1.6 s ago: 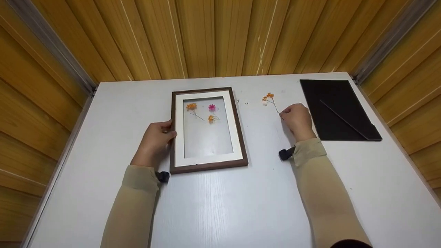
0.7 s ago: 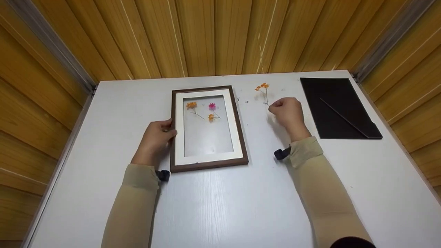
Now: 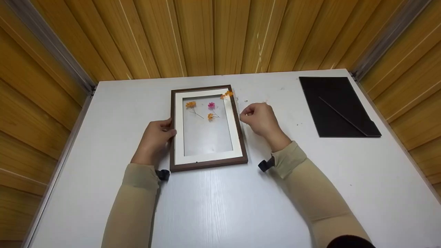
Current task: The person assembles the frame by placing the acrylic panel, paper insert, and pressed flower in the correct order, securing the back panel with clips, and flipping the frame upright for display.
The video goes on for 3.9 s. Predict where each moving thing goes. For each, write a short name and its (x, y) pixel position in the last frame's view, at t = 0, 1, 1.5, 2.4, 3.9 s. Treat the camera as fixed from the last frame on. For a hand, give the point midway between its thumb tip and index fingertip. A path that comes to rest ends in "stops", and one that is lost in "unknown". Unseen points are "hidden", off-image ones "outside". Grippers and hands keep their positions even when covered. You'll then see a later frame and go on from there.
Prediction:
orange pressed flower sprig with long stem: (230, 100) (198, 127) stops
right hand: (246, 119) (218, 144) (216, 145) (279, 108) (368, 124)

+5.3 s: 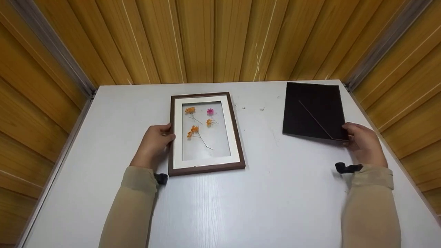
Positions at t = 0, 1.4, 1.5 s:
black frame back panel: (314, 111) (304, 108) (302, 106)
right hand: (345, 127) (336, 122) (334, 121)

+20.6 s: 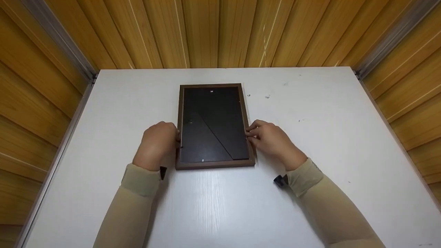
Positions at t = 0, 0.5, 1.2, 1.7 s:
left hand: (182, 147) (185, 141) (185, 103) (186, 104)

